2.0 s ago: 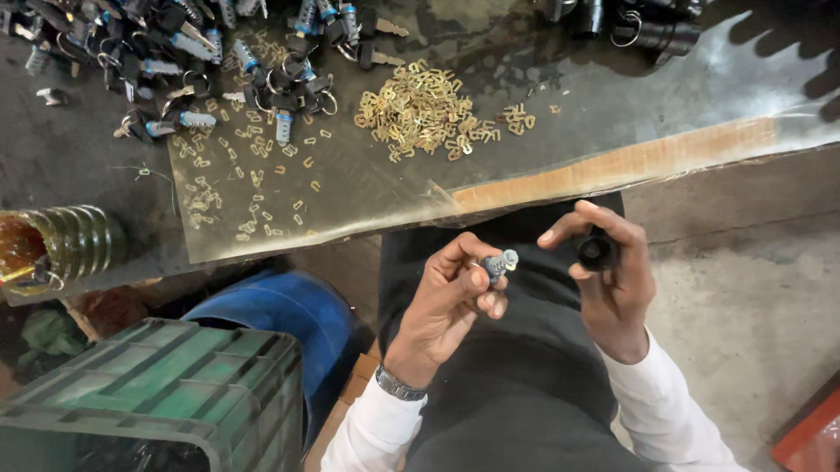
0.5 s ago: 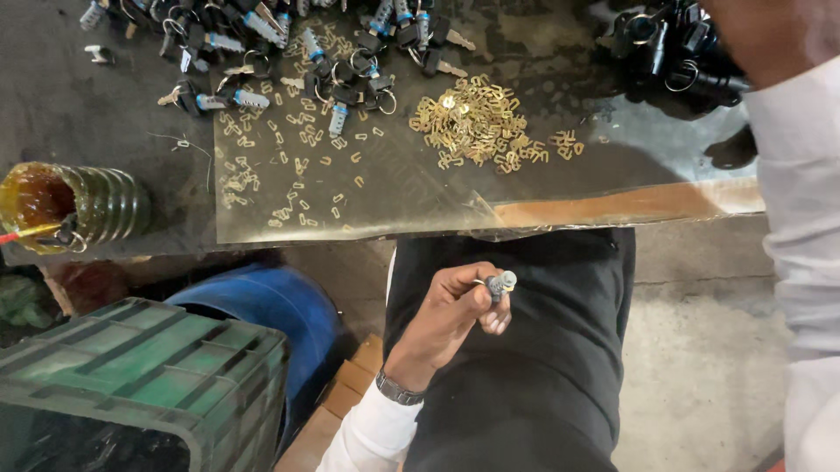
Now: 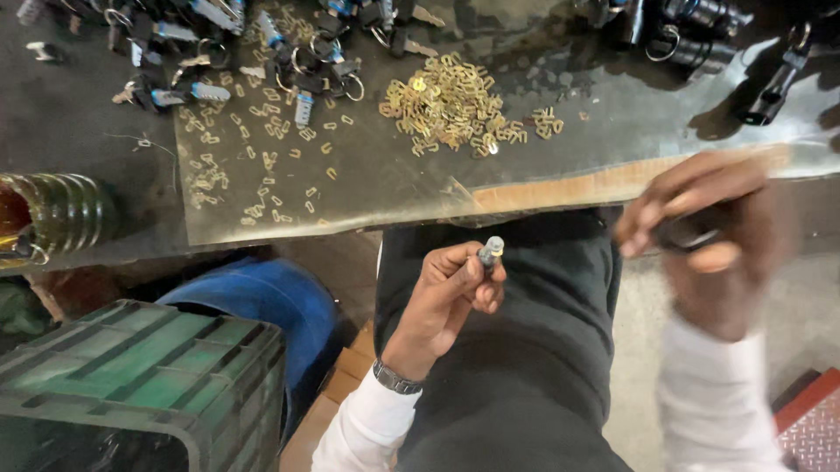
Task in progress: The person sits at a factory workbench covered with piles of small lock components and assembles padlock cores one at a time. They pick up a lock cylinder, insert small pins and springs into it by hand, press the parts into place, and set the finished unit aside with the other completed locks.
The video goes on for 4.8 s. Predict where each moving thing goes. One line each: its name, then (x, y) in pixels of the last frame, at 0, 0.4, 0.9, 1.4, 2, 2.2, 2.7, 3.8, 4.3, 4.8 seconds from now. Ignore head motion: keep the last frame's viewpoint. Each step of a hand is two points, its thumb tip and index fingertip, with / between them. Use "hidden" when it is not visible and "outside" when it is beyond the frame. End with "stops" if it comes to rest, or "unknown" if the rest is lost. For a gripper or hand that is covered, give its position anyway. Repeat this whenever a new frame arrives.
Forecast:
silver lock core with black key: (491, 252) (530, 273) (548, 278) hidden hidden hidden hidden hidden hidden hidden
black cylindrical lock housing: (688, 233) (587, 282) (584, 281) (559, 276) (542, 256) (557, 236) (619, 246) (581, 253) (583, 243) (574, 245)
left hand: (474, 262)/(495, 279) (516, 280)/(530, 286) (532, 285)/(529, 280) (522, 285)/(531, 275) (488, 266)/(490, 255) (502, 239)/(506, 228) (568, 234)/(583, 221) (563, 259)/(554, 251) (551, 250)/(546, 246) (538, 245)/(539, 247)
right hand: (707, 248)/(683, 199) (628, 275)/(610, 254) (606, 259)/(600, 260) (560, 261)/(559, 270) (560, 277)/(568, 244) (579, 263)/(601, 216) (635, 272)/(652, 245) (581, 248)/(575, 249) (588, 243)/(582, 248) (594, 247)/(585, 246)

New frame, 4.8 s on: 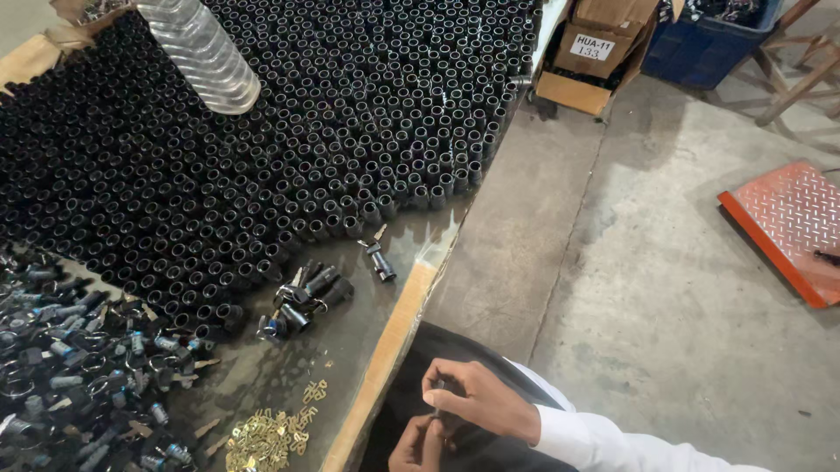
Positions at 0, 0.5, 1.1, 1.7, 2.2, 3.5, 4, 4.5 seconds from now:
black cylindrical lock housing: (442, 392) (450, 396) (457, 392) (455, 390) (453, 390) (480, 387) stops
left hand: (440, 412)/(444, 410) (455, 428)/(438, 405) (449, 428)/(437, 403) (451, 426)/(434, 403) (451, 423)/(436, 400) (469, 390)/(472, 398) (469, 388)/(470, 398) (479, 395)/(478, 402)
right hand: (429, 395)/(434, 395) (440, 403)/(441, 398) (443, 391)/(451, 393) stops

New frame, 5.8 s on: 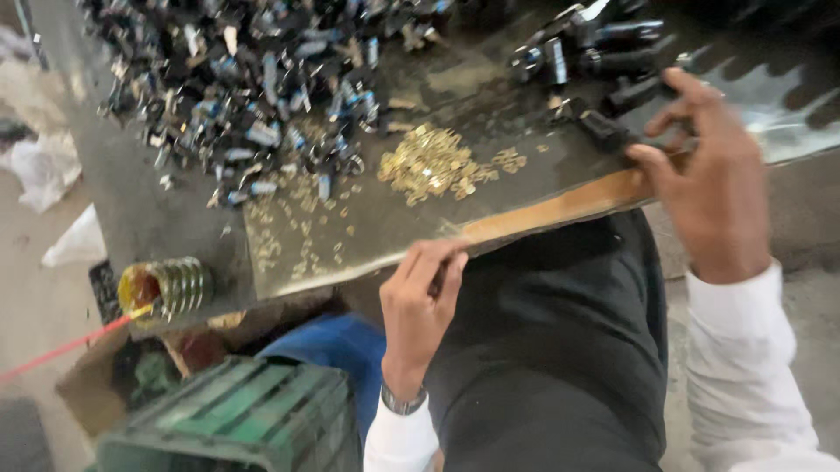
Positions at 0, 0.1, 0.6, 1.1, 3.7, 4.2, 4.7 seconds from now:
left hand: (460, 257)/(461, 245) (446, 241)/(447, 227) (475, 235)/(456, 206) (473, 251)/(464, 233) (428, 265)/(418, 265) (478, 289)/(467, 273) (539, 318)/(536, 307)
right hand: (640, 156)/(673, 78) (655, 159)/(685, 96) (644, 211)/(652, 185) (653, 212)/(660, 193) unknown

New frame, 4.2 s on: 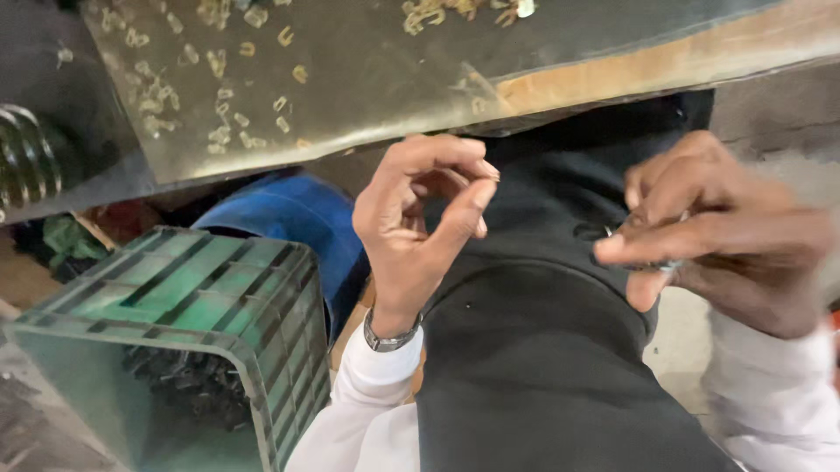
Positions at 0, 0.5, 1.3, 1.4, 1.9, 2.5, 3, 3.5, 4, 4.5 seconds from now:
silver lock core with black key: (643, 260) (602, 225) (567, 207) (566, 201) (566, 207) (567, 215) (553, 229) (580, 226) (552, 170) (599, 193)
small brass clip: hidden (579, 221) (568, 200) hidden hidden hidden hidden hidden hidden hidden
left hand: (486, 179)/(473, 154) (563, 222)/(564, 209) (559, 205)/(559, 190) (556, 205)/(556, 190) (553, 202)/(553, 187) (562, 215)/(567, 186) (559, 241)/(563, 221) (587, 237)/(594, 217) (562, 182)/(579, 150) (574, 204)/(564, 188)
right hand: (631, 292)/(613, 229) (626, 241)/(608, 212) (571, 215)/(567, 197) (577, 207)/(567, 194) (586, 208)/(565, 204) (572, 218)/(571, 213) outside outside outside (762, 168)/(722, 165)

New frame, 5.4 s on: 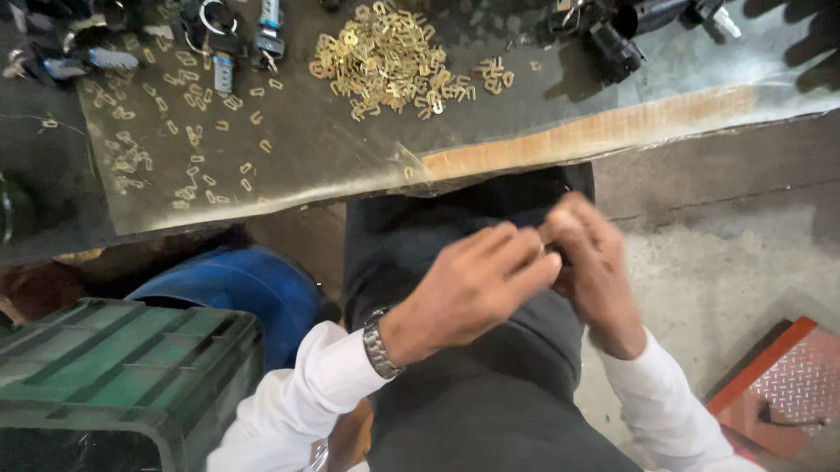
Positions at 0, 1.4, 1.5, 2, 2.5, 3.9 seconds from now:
black cylindrical lock housing: (556, 249) (665, 2) stops
silver lock core with black key: (269, 18) (242, 8) (255, 42) (499, 233) (480, 225) (496, 232)
small brass clip: (408, 173) (408, 173) (408, 173) (412, 196) (415, 217) (497, 220)
left hand: (532, 273)/(545, 259) (271, 19)/(234, 1) (291, 73)/(254, 57) (406, 161)/(406, 135) (403, 223)/(407, 210) (487, 231)/(490, 217)
right hand: (562, 217)/(551, 240) (470, 238)/(472, 228) (476, 236)/(484, 211) (493, 244)/(475, 242) (484, 243)/(462, 223) (496, 252)/(507, 244)

